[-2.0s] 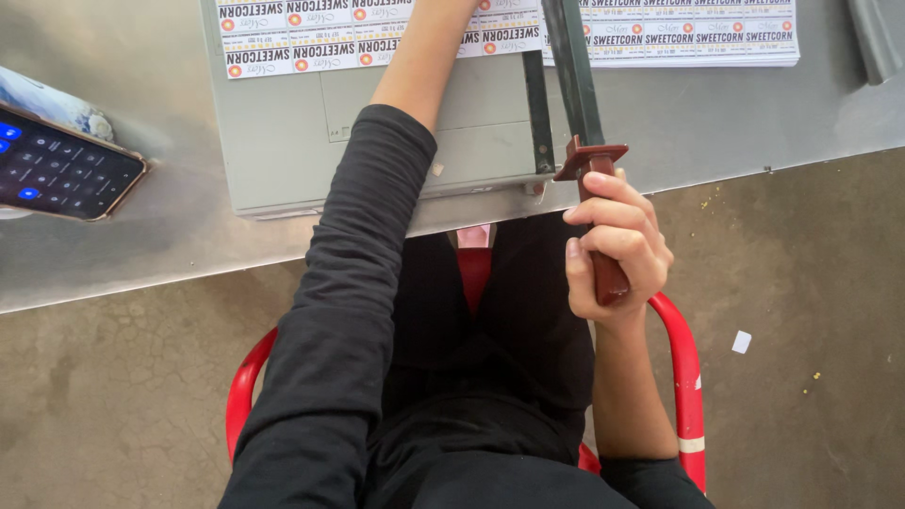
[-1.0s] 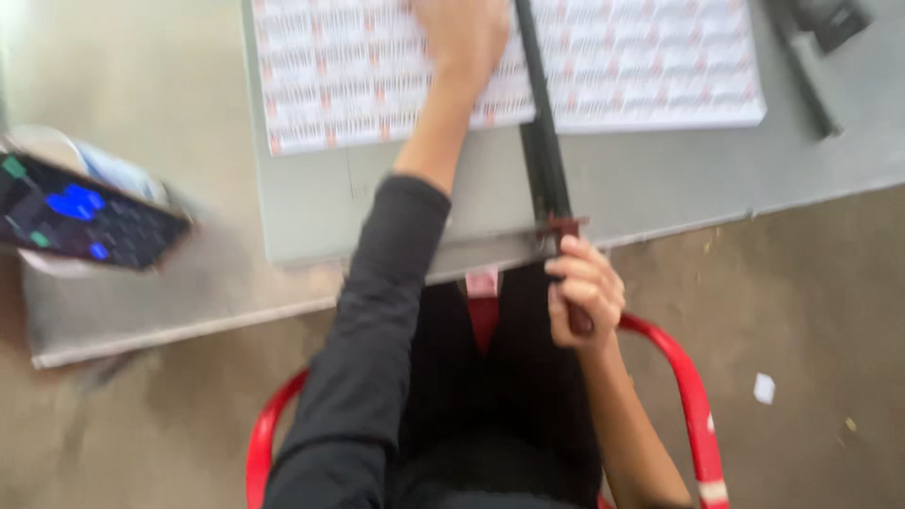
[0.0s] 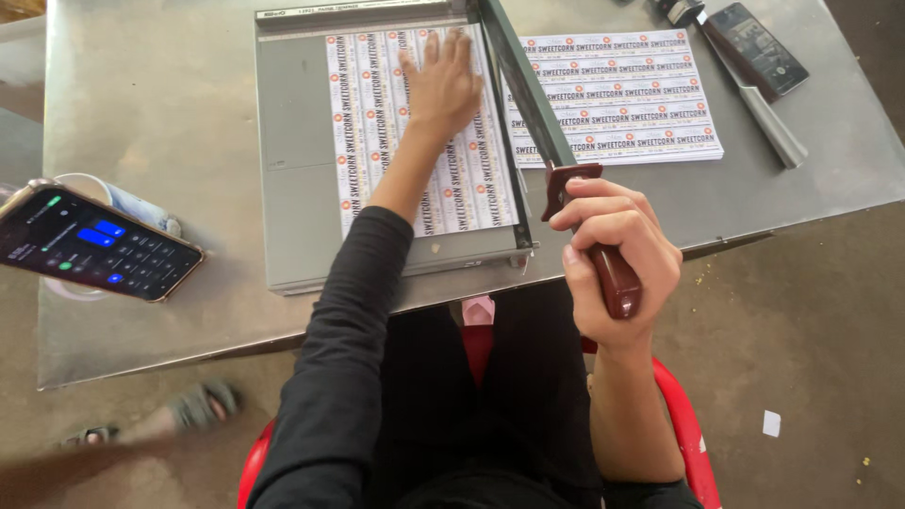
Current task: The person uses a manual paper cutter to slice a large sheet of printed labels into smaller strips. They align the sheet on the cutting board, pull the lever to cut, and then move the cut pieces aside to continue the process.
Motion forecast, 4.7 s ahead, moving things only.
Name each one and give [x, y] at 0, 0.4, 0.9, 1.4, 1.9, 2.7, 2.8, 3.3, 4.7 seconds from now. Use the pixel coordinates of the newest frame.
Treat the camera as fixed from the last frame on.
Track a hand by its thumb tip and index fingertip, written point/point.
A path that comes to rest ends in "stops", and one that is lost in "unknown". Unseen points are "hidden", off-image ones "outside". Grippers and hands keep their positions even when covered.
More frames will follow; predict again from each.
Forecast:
paper cutter lever with red-brown handle: [557, 148] [551, 146] [546, 146] [537, 150] [525, 157] [524, 161] [522, 163] [521, 165] [520, 175]
right hand: [574, 244]/[582, 242] [570, 237]/[578, 233] [565, 237]/[575, 234] [558, 247]/[567, 241] [552, 262]/[555, 262] [544, 274]/[550, 276] [543, 276]/[546, 279] [540, 280]/[543, 283] [532, 287]/[538, 293]

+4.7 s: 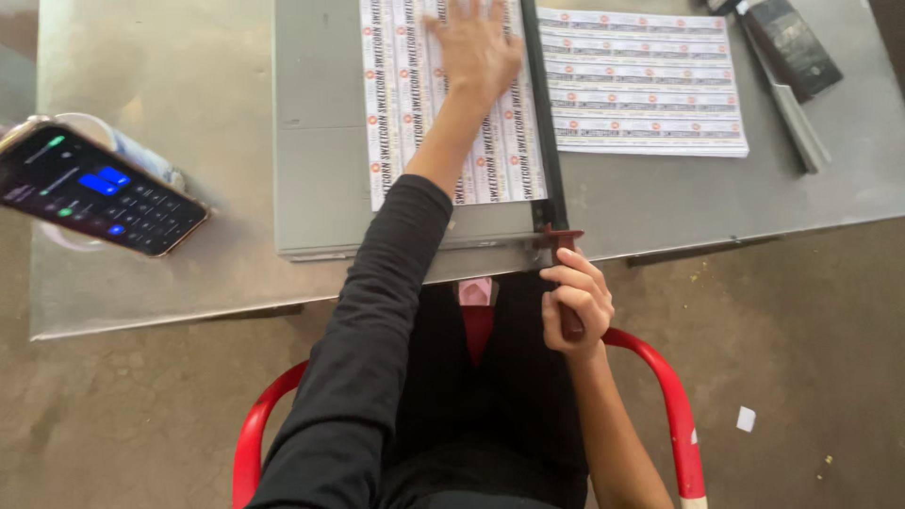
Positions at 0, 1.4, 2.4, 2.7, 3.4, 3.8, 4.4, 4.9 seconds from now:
paper cutter lever with red-brown handle: [552, 167] [601, 154] stops
printed sweetcorn label sheet: [451, 93] [354, 134] [391, 144] stops
printed sweetcorn label sheet: [636, 82] [636, 82] [636, 82] [636, 82] [636, 82] [705, 114] [728, 112] [606, 363]
stack of printed label sheets: [636, 86] [659, 93] [667, 113] stops
bunch of thin white paper offcuts: hidden hidden [555, 133] [571, 193] [771, 176] [802, 174] [795, 214] [795, 214]
left hand: [506, 39]/outside [440, 89]/[439, 63] [430, 84]/[431, 63] [433, 87]/[431, 65] [535, 215]/[525, 165] [645, 175]/[642, 149] [652, 170]/[652, 166] [531, 380]/[542, 349]
right hand: [549, 287]/[555, 293] [541, 114]/[561, 100] [564, 173]/[560, 146] [603, 229]/[588, 206] [815, 204]/[816, 205] [826, 176]/[840, 173] [837, 168]/[862, 140] [827, 225]/[865, 191]

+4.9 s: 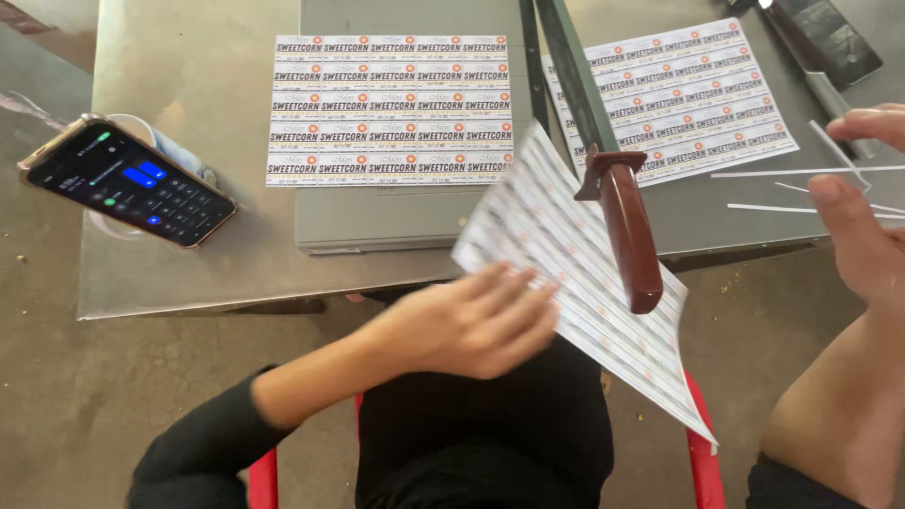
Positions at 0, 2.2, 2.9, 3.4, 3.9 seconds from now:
printed sweetcorn label sheet: [583, 276] outside outside stops
left hand: [531, 331]/[541, 302] outside outside [268, 4]/outside unknown
right hand: [817, 177]/[851, 140] [451, 203]/[459, 154] [452, 205]/[459, 158] [448, 199]/[458, 151] [459, 207]/[470, 161]

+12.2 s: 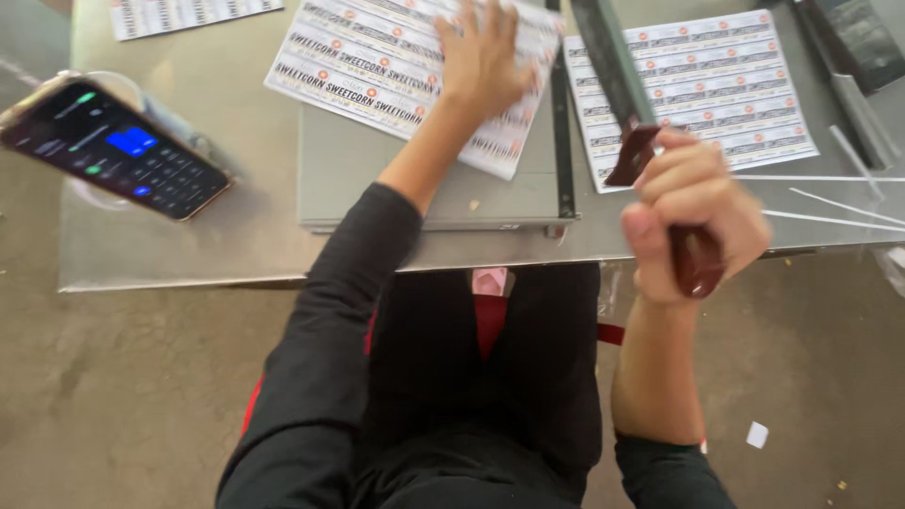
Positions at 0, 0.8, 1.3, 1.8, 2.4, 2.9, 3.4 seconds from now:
paper cutter lever with red-brown handle: [635, 113] [645, 103] [637, 102] [628, 104] [619, 113] [602, 125] [597, 132]
printed sweetcorn label sheet: [417, 68] [471, 90] [478, 80] stops
left hand: [532, 71]/[509, 11] [542, 29]/outside [548, 16]/[535, 17] stops
right hand: [628, 211]/[648, 220] [640, 185]/[666, 202] [634, 185]/[658, 202] [629, 185]/[652, 202] [616, 204]/[635, 218] [594, 228]/[615, 242] [586, 242]/[606, 254]

